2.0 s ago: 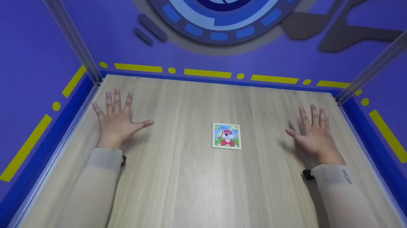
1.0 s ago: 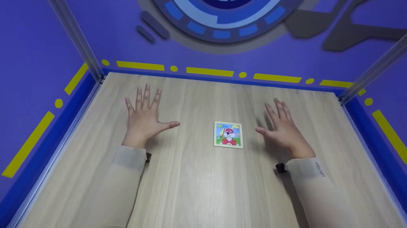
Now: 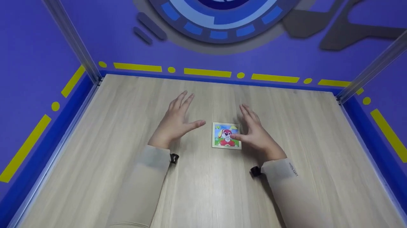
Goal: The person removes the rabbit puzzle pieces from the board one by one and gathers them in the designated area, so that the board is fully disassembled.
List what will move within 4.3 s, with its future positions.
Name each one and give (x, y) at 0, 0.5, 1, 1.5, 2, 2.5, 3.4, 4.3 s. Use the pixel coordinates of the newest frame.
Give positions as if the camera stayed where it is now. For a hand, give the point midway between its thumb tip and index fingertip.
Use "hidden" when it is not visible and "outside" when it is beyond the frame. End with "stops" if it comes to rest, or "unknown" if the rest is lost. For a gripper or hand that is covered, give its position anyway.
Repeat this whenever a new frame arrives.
blue and green corner puzzle piece: (218, 127) (218, 127) (218, 127) (218, 127) (218, 127) (218, 127) (217, 125) (185, 118)
left hand: (202, 110) (217, 117) (221, 126) (221, 131) (222, 132) (222, 132) (220, 125) (186, 119)
right hand: (237, 122) (231, 132) (231, 137) (230, 137) (230, 137) (228, 140) (228, 137) (230, 136)

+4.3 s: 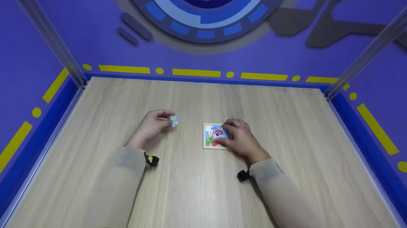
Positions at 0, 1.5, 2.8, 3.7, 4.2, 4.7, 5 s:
blue and green corner puzzle piece: (174, 120) (152, 123) stops
left hand: (176, 120) (152, 120) (216, 127) (215, 133) stops

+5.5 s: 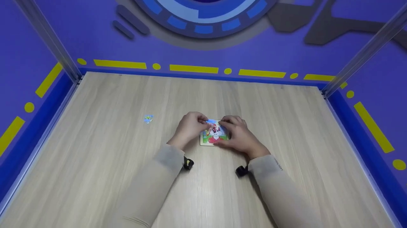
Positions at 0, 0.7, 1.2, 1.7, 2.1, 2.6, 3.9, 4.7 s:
blue and red puzzle piece: (212, 122) (177, 109) (167, 115) (165, 116) (165, 116) hidden (165, 117) (165, 117)
left hand: (212, 126) (178, 114) (167, 118) (163, 119) (165, 120) (183, 117) (221, 133) (222, 133)

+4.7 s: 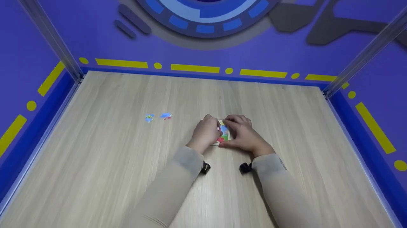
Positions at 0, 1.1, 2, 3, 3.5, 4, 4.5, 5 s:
blue and yellow corner puzzle piece: (223, 125) (223, 125) (208, 121) (180, 118) stops
left hand: (222, 132) (222, 129) (206, 123) (179, 122) (181, 119) (203, 117) (211, 131) (209, 134)

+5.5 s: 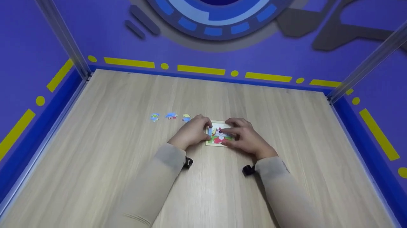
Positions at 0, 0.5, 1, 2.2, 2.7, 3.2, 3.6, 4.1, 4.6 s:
puzzle piece with yellow rabbit ear: (212, 132) (212, 132) (213, 131) (187, 125) (160, 127) (153, 129) (152, 132) stops
left hand: (213, 136) (213, 136) (213, 135) (187, 127) (160, 130) (154, 132) (153, 135) (155, 130) (187, 124)

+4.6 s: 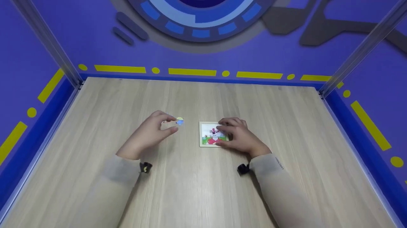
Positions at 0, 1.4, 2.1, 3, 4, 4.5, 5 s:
puzzle piece with rabbit face: (214, 132) (214, 132) (214, 132) (214, 132) (213, 131) (210, 129) (203, 128)
left hand: (179, 127) (217, 133) (216, 136) (216, 136) (215, 135) (214, 134) (204, 130)

